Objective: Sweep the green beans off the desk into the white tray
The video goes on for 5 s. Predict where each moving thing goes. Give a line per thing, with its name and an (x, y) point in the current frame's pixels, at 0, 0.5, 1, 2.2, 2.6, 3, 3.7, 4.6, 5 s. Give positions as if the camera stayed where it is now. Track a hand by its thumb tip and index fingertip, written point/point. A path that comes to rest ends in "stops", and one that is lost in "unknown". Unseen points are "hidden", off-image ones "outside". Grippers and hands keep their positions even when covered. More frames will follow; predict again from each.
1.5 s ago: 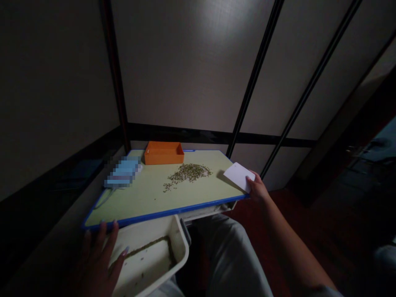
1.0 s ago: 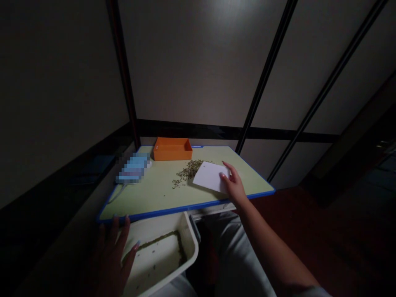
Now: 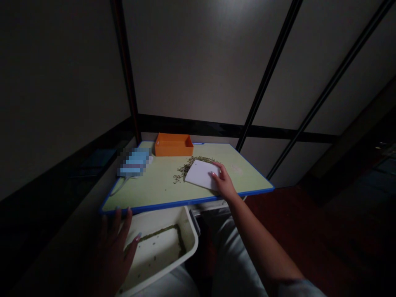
white plastic scraper: (202, 174) (200, 174) (201, 175) (207, 190) (200, 194) (198, 195) (192, 191) (175, 186) (176, 188)
pile of green beans: (188, 166) (190, 163) (190, 164) (198, 165) stops
right hand: (211, 173)/(212, 164) (209, 173)/(210, 163) (210, 174)/(210, 165) (219, 188)/(215, 184) (209, 194)/(206, 190) (210, 195)/(207, 190) (198, 197)/(195, 185) (182, 196)/(180, 179) (184, 196)/(180, 180)

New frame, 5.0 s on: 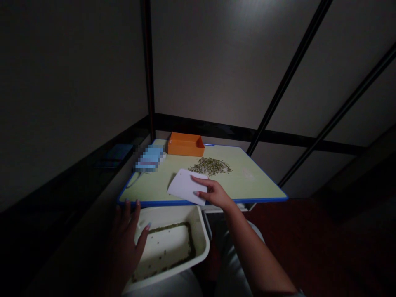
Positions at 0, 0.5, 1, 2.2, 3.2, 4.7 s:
white plastic scraper: (187, 186) (187, 190) (207, 170) (206, 177) (204, 176) (199, 176)
right hand: (194, 195)/(191, 178) (197, 197)/(192, 182) (212, 176)/(211, 167) (214, 181)/(211, 170) (210, 181)/(208, 169) (206, 184)/(204, 168)

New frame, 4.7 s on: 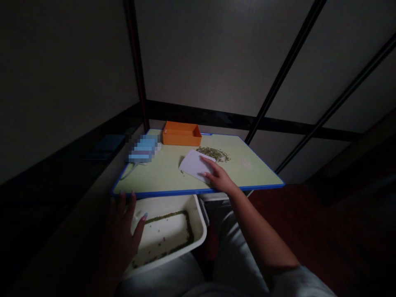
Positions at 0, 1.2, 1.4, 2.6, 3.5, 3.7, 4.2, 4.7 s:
white plastic scraper: (196, 166) (192, 174) (192, 175) (194, 172) (185, 176) (180, 176) (176, 181) (212, 162)
right hand: (203, 174)/(200, 157) (201, 183)/(196, 165) (201, 184)/(197, 166) (203, 182)/(198, 164) (194, 185)/(189, 166) (189, 185)/(184, 167) (185, 188)/(178, 170) (217, 168)/(224, 151)

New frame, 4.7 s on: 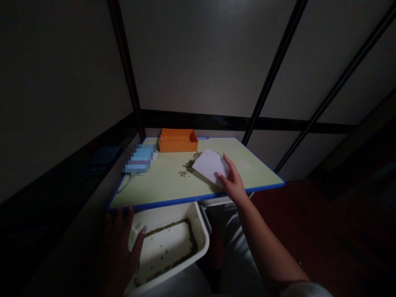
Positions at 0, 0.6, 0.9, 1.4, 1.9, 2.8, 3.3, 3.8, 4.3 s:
pile of green beans: (192, 162) (200, 157) stops
right hand: (216, 173)/(222, 154) (216, 176)/(219, 156) (215, 177)/(217, 158) (215, 177)/(218, 157) (215, 177)/(217, 158) stops

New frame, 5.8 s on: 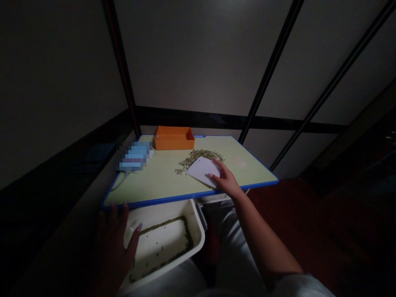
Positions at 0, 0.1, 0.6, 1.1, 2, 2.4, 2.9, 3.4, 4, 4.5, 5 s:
white plastic scraper: (204, 171) (204, 171) (203, 171) (203, 172) (207, 170) (204, 170) (203, 171) (201, 174) (196, 182) (195, 182) (202, 170)
right hand: (208, 175)/(211, 159) (208, 175)/(211, 159) (209, 175)/(211, 160) (208, 175)/(212, 159) (211, 174)/(215, 159) (209, 175)/(211, 158) (210, 177)/(210, 159) (209, 180)/(207, 162) (206, 188)/(201, 168) (207, 190)/(201, 168) (209, 175)/(210, 159)

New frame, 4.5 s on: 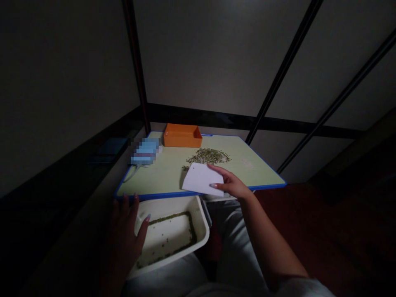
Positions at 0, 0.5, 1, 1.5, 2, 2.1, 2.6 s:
white plastic scraper: (202, 179) (209, 168) (204, 169) stops
right hand: (213, 187)/(208, 166) (215, 173)/(217, 158) (210, 176)/(210, 159) stops

